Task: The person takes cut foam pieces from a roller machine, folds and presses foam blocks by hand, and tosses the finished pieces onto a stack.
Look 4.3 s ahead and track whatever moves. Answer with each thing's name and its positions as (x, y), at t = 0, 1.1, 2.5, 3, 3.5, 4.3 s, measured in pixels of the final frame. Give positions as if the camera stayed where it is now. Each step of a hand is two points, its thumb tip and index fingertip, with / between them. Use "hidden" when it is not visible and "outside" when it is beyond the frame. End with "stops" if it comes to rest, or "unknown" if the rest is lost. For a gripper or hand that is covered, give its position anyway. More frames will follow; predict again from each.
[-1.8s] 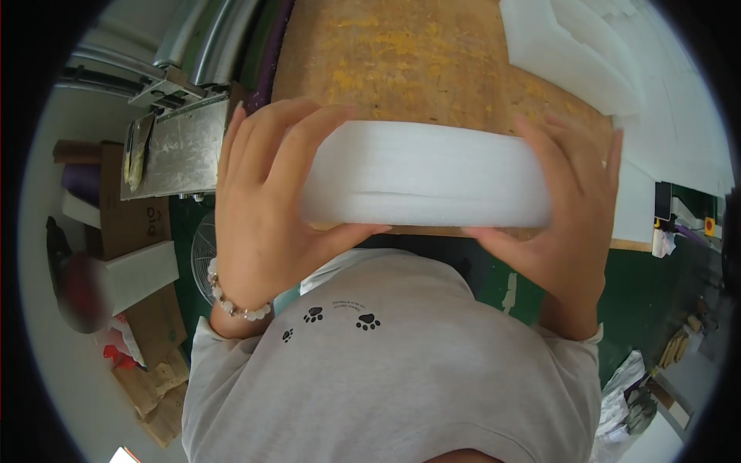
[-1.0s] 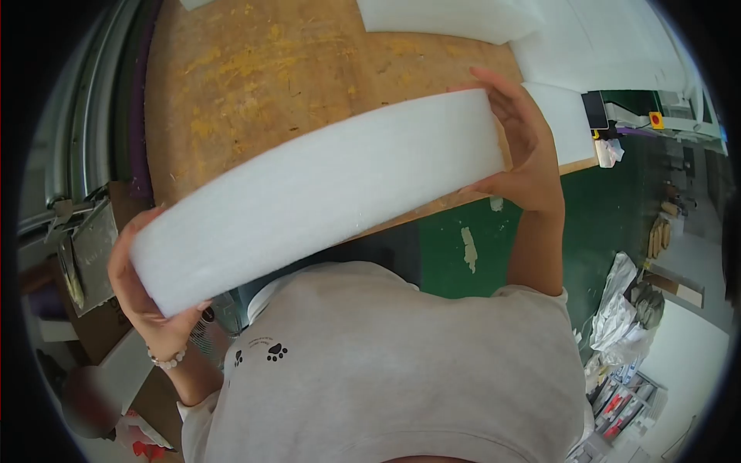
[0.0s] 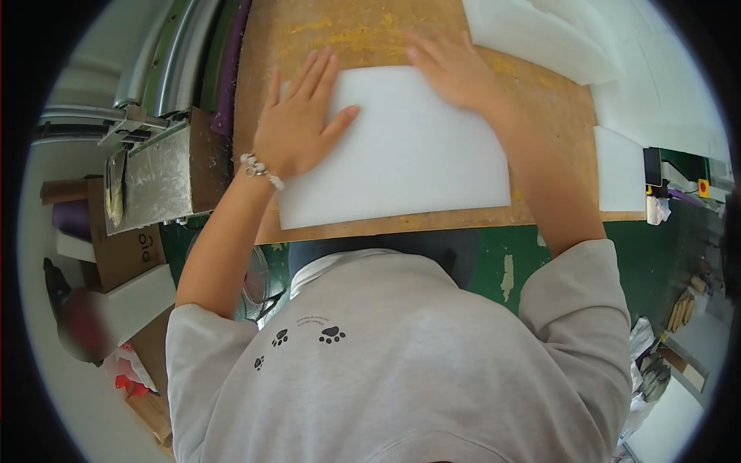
white foam block with flat sheet face: (396, 148) (399, 144) (410, 212) (410, 206) (433, 235) (353, 182)
left hand: (345, 107)/(334, 60) (299, 209)/(275, 184) (434, 334)/(227, 131) (369, 367)/(180, 172) (411, 319)/(302, 140) (340, 316)/(203, 125)
right hand: (417, 53)/(413, 37) (316, 198)/(307, 147) (667, 314)/(688, 93) (646, 367)/(706, 134) (434, 320)/(694, 157) (394, 200)/(372, 114)

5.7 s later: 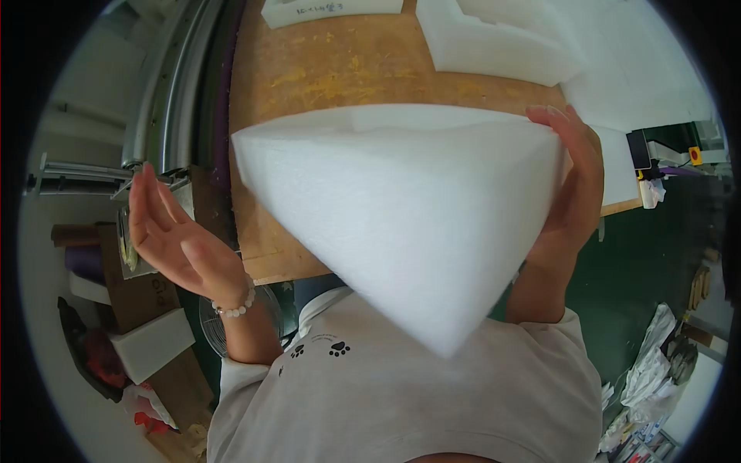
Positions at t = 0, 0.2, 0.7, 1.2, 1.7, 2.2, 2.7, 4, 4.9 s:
white foam block with flat sheet face: (411, 203) (349, 215) (324, 220) (339, 220) (354, 210) (339, 213) (389, 200) (354, 180) (349, 143)
left hand: (190, 229)/(142, 190) (384, 332)/(245, 195) (333, 308)/(206, 218) (283, 338)/(166, 210) (348, 297)/(247, 180) (302, 304)/(230, 203) (305, 278)/(255, 192) (310, 140)/(300, 105) (279, 175)/(251, 148)
right hand: (477, 180)/(548, 107) (408, 198)/(463, 75) (395, 249)/(524, 59) (433, 277)/(539, 73) (393, 272)/(476, 122) (354, 233)/(321, 168) (497, 197)/(493, 125) (364, 96)/(355, 78) (418, 105)/(432, 79)

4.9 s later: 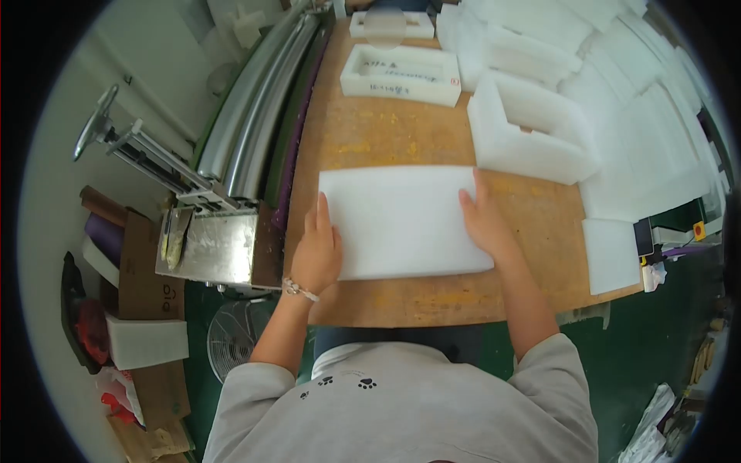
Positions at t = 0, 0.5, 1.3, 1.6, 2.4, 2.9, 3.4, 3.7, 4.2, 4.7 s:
left hand: (340, 233)/(319, 203) (370, 228)/(347, 185) (385, 244)/(373, 202) (380, 253)/(364, 209) (352, 246)/(343, 212) unknown
right hand: (462, 200)/(475, 177) (441, 200)/(441, 166) (421, 235)/(425, 197) (435, 235)/(449, 195) (313, 161)/(323, 134) (448, 175)/(450, 148) (406, 251)/(413, 212) (452, 248)/(469, 209) (419, 177)/(420, 166) (424, 173)/(429, 169)

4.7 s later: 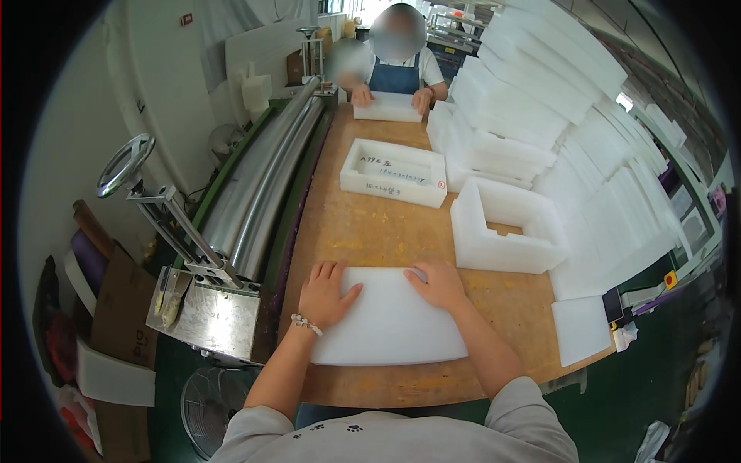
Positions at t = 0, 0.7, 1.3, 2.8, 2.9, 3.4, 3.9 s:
notched white foam frame: (514, 212) (514, 212) (514, 212) (514, 212) (516, 212) (378, 115) (386, 131)
left hand: (357, 288)/(342, 262) (356, 287)/(343, 262) (358, 287)/(343, 263) (369, 279)/(357, 245) (388, 275)/(378, 236) (369, 207)/(368, 204) (375, 199)/(377, 199)
right hand: (412, 274)/(415, 270) (486, 187)/(452, 169) (580, 292)/(584, 260) (473, 233)/(493, 227) (473, 238)/(488, 233) (410, 237)/(436, 184) (469, 248)/(482, 245)

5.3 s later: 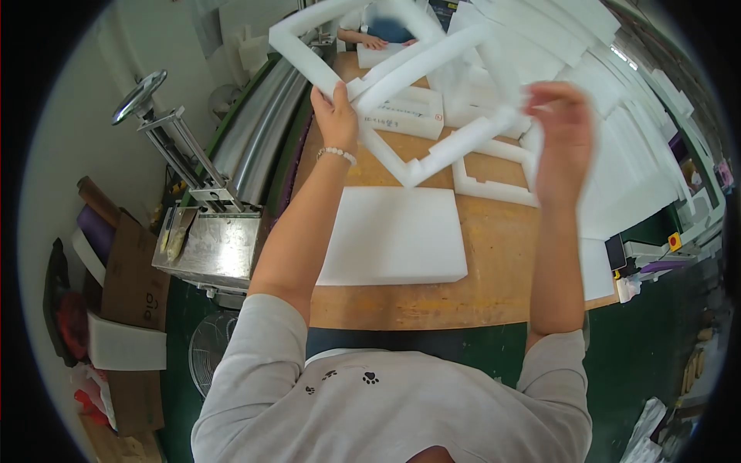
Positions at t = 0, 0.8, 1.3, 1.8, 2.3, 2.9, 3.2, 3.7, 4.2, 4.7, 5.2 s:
notched white foam frame: (353, 50) (347, 24) (332, 52) (363, 81) (356, 86) (422, 90) (503, 129) (501, 137) stops
notched white foam frame: (434, 104) (446, 77) (439, 90) (451, 91) (472, 140) (505, 168) stops
left hand: (341, 87)/(334, 83) (345, 70)/(325, 61) (322, 105)/(326, 104) (332, 115)/(348, 116) (351, 120)/(357, 121) (397, 114)/(407, 119) (464, 120)/(460, 127) (365, 195)/(355, 193) (340, 196)/(325, 197) (375, 250)/(367, 215) (364, 251)/(348, 215)
right hand: (504, 123)/(506, 97) outside (494, 129)/(496, 109) (532, 48)/(572, 7) (495, 178)/(484, 185) (513, 212)/(500, 214) (519, 251)/(509, 241) (371, 188)/(377, 190) (420, 186)/(424, 197) (415, 234)/(417, 208) (419, 252)/(423, 222)

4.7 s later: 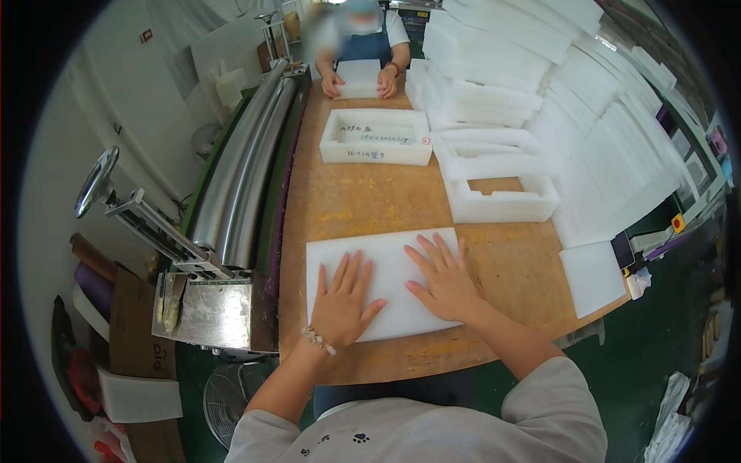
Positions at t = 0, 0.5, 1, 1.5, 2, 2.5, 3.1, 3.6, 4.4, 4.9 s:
white foam block with flat sheet face: (388, 285) (387, 283) (386, 278) (385, 283) (392, 278) (471, 260) (649, 358) hidden hidden hidden
left hand: (376, 304)/(363, 268) (365, 306)/(343, 271) (341, 299)/(305, 267) (373, 307)/(338, 272) (380, 307)/(347, 272) (375, 312)/(356, 272) (417, 306)/(411, 270) (327, 302)/(314, 274) (367, 303)/(370, 283) unknown
right hand: (416, 282)/(416, 253) (423, 300)/(423, 267) (307, 260)/(300, 236) (310, 225)/(319, 202) (448, 291)/(469, 260) (554, 302)/(550, 282) (641, 348)/(632, 351) (663, 228)/(661, 234) (619, 428)/(629, 457) unknown

